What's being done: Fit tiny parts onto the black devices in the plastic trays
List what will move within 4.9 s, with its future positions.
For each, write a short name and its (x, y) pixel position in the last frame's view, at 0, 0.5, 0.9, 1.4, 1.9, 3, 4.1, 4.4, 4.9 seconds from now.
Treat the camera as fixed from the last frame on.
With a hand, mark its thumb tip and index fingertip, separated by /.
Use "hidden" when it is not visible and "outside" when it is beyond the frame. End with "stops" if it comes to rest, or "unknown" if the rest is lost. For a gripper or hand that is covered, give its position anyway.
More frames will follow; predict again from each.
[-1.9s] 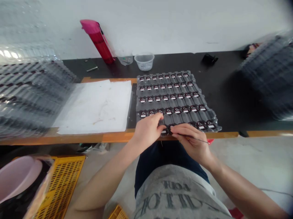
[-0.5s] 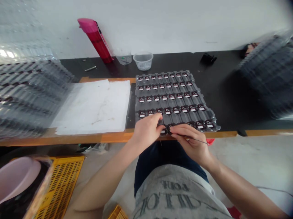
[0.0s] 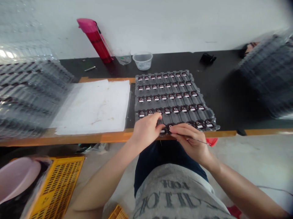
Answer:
long black tweezers: (191, 138) (191, 139) (191, 137) (190, 136) (191, 135) (189, 137) (182, 133) (179, 134) (179, 135)
left hand: (162, 125)/(161, 121) (163, 125)/(161, 120) (162, 125)/(161, 121) (163, 125)/(161, 121) (162, 126)/(161, 121) (143, 111)/(159, 113) (151, 123)/(151, 120) stops
right hand: (176, 135)/(171, 133) (176, 135)/(170, 133) (176, 134)/(171, 132) (175, 134)/(170, 132) (175, 134)/(171, 131) (171, 137)/(165, 132) (168, 133)/(165, 129) (166, 133)/(162, 129) (165, 133)/(161, 130)

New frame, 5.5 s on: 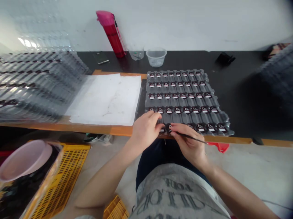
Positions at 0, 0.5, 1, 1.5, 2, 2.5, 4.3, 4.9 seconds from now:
long black tweezers: (189, 136) (189, 137) (197, 136) (197, 136) (200, 137) (212, 143) hidden hidden
left hand: (161, 123)/(161, 120) (161, 124)/(160, 121) (160, 124)/(160, 121) (161, 124)/(160, 121) (161, 124)/(160, 120) (159, 121)/(156, 121) (150, 134)/(142, 128) (147, 122)/(150, 121)
right hand: (174, 133)/(171, 130) (174, 134)/(171, 131) (180, 133)/(178, 128) (181, 135)/(179, 129) (182, 136)/(182, 129) (193, 141)/(194, 134) unknown

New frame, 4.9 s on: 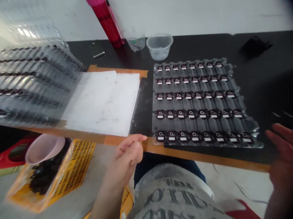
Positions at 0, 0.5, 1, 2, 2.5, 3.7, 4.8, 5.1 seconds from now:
long black tweezers: hidden (203, 170) (194, 178) (193, 185) (198, 179) (199, 158) (193, 160) (191, 167)
left hand: (141, 140)/(145, 137) (130, 124)/(151, 121) (131, 125)/(152, 122) (135, 126)/(155, 126) (150, 139)/(157, 143) (150, 138)/(153, 139) (143, 147)/(146, 136) (144, 154)/(149, 137)

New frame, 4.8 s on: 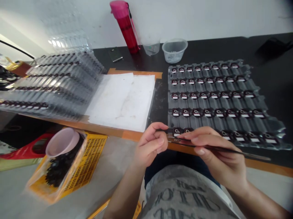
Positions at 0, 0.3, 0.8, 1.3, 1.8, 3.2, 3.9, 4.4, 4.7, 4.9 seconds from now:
long black tweezers: (219, 149) (218, 154) (228, 162) (230, 166) (228, 158) (215, 147) (252, 157) outside outside outside
left hand: (164, 139)/(166, 129) (166, 144)/(170, 130) (168, 141)/(173, 137) (170, 141)/(172, 144) (176, 140)/(180, 134) (180, 140)/(180, 130) (178, 142)/(178, 131) (172, 137)/(171, 127) (165, 117)/(161, 112) (164, 105)/(160, 101)
right hand: (196, 151)/(194, 144) (197, 156)/(193, 151) (203, 160)/(200, 159) (203, 163)/(198, 161) (206, 151)/(202, 147) (196, 143)/(191, 139) (224, 150)/(224, 145) outside unknown

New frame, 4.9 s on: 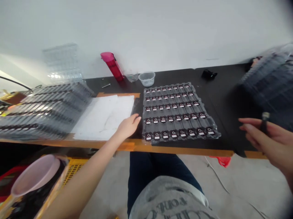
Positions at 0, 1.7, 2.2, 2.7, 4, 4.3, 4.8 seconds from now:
clear plastic tray of black devices: (173, 109) (171, 114) (172, 112) (214, 69) outside outside outside
long black tweezers: (264, 127) (210, 115) (213, 112) outside outside outside outside
right hand: (244, 126)/(241, 120) (206, 114)/(206, 120) (206, 113)/(205, 116) outside/(288, 79) outside outside outside

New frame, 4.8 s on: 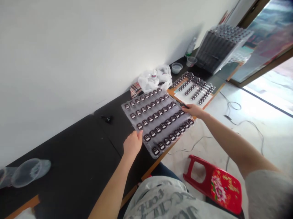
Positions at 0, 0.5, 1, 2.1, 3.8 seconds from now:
long black tweezers: (185, 106) (188, 106) (188, 108) (191, 112) (204, 122)
left hand: (141, 132)/(138, 137) (142, 133)/(140, 141) (140, 133)/(138, 141) (145, 145)/(148, 154) (154, 155)/(155, 162)
right hand: (181, 110)/(182, 111) (184, 109)/(186, 113) (183, 110)/(185, 112) (184, 111)/(186, 113) (192, 121)/(195, 123)

